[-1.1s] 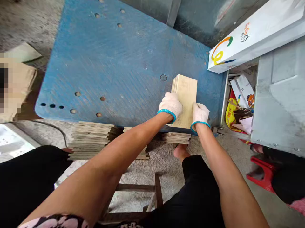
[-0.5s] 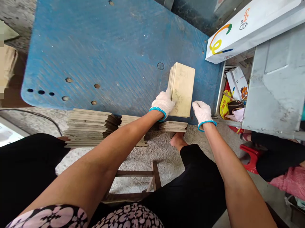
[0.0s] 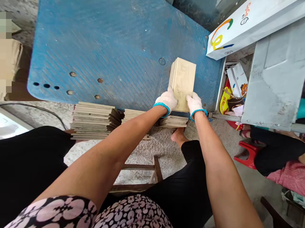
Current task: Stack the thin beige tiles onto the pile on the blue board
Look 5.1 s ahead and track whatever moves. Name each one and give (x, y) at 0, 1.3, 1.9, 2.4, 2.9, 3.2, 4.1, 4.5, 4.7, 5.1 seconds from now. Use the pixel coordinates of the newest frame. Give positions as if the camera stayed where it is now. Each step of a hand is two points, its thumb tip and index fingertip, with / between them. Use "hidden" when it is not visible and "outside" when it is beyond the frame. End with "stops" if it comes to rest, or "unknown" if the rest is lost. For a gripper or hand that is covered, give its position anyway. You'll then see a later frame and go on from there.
thin beige tile: hidden (176, 125) (176, 127) (174, 134) (172, 141) (182, 127) (202, 99) (192, 85) (188, 87) (185, 86)
left hand: (176, 100)/(171, 92) (167, 131)/(168, 128) (171, 135)/(164, 121) (168, 141)/(169, 139) (171, 135)/(172, 134) (174, 119)/(177, 116) (168, 122)/(171, 123) (168, 129)/(170, 130) (166, 128)/(170, 126) unknown
right hand: (188, 96)/(187, 95) (186, 129)/(182, 127) (184, 131)/(182, 127) (181, 141)/(182, 140) unknown

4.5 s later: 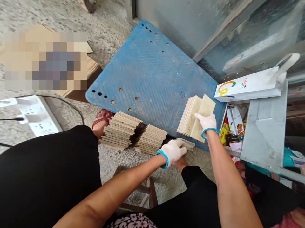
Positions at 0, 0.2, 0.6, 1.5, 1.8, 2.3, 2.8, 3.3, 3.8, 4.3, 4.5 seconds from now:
thin beige tile: (203, 118) (198, 118) (196, 117) stops
thin beige tile: hidden hidden hidden hidden hidden hidden (179, 150) (172, 164) (173, 196) (160, 201) (157, 184)
right hand: (195, 115)/(208, 115) (190, 115)/(204, 115) (188, 113)/(203, 114) (195, 114)/(203, 116) (203, 138)/(204, 139) (191, 152)/(192, 148) (188, 154)/(189, 153) (182, 170)/(181, 169) (189, 205)/(192, 207) (189, 194)/(186, 180) (185, 184)/(189, 164)

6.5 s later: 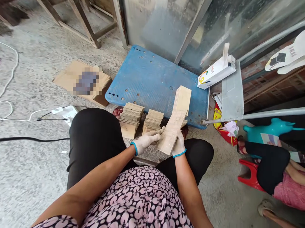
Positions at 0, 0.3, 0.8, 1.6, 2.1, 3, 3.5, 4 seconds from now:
thin beige tile: (171, 132) (171, 132) (185, 117) (185, 100) stops
left hand: (162, 137)/(164, 132) (160, 134)/(162, 132) (160, 143)/(162, 141) (160, 139)/(161, 136) stops
right hand: (178, 130)/(166, 128) (179, 128)/(165, 127) (180, 113)/(183, 113) (176, 99)/(188, 99) (176, 99)/(188, 99) (174, 104)/(189, 101) (175, 104)/(189, 100) (187, 115)/(187, 115)

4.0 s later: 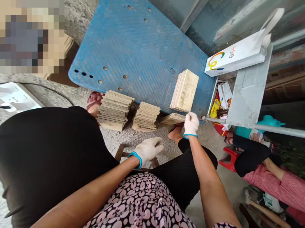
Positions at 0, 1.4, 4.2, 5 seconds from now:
thin beige tile: hidden (170, 128) (187, 91) (190, 93)
right hand: (189, 114)/(189, 112) (174, 133)/(174, 131) (216, 102)/(212, 103) (197, 104)/(194, 104)

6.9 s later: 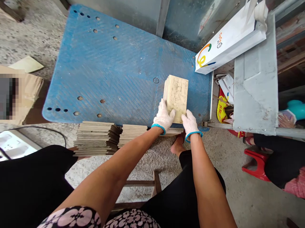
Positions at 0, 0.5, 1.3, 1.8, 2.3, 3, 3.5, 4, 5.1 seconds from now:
thin beige tile: hidden hidden (173, 136) (171, 145) (171, 148) (166, 132) (174, 131) (185, 115) (175, 99)
left hand: (174, 112)/(162, 99) (164, 145)/(158, 130) (166, 138)/(163, 130) (164, 152)/(168, 145) (168, 151)/(166, 152) (159, 121)/(158, 122) (162, 112)/(160, 114) (143, 134)/(136, 121) (143, 134)/(136, 121)
right hand: (184, 115)/(186, 111) (187, 138)/(184, 135) (188, 136)/(186, 131) (189, 136)/(187, 132) (187, 141)/(186, 133) (161, 153)/(179, 123) (164, 143)/(183, 121) (175, 120)/(194, 109) (167, 101)/(184, 96)

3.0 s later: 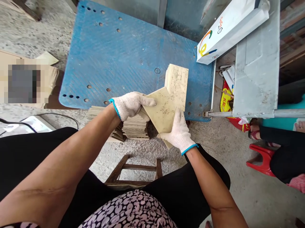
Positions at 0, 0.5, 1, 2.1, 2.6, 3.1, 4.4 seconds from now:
thin beige tile: (163, 115) (170, 113) (183, 101) (175, 86) stops
thin beige tile: hidden hidden hidden hidden hidden (169, 121) (167, 135)
left hand: (156, 104)/(156, 107) (158, 95)/(158, 99) (144, 120)/(137, 108) (144, 120)/(137, 108) (144, 120)/(137, 107) (144, 120)/(137, 107) (153, 129)/(157, 116)
right hand: (159, 136)/(177, 109) (161, 126)/(181, 106) (172, 105)/(192, 96) (166, 88)/(183, 84) unknown

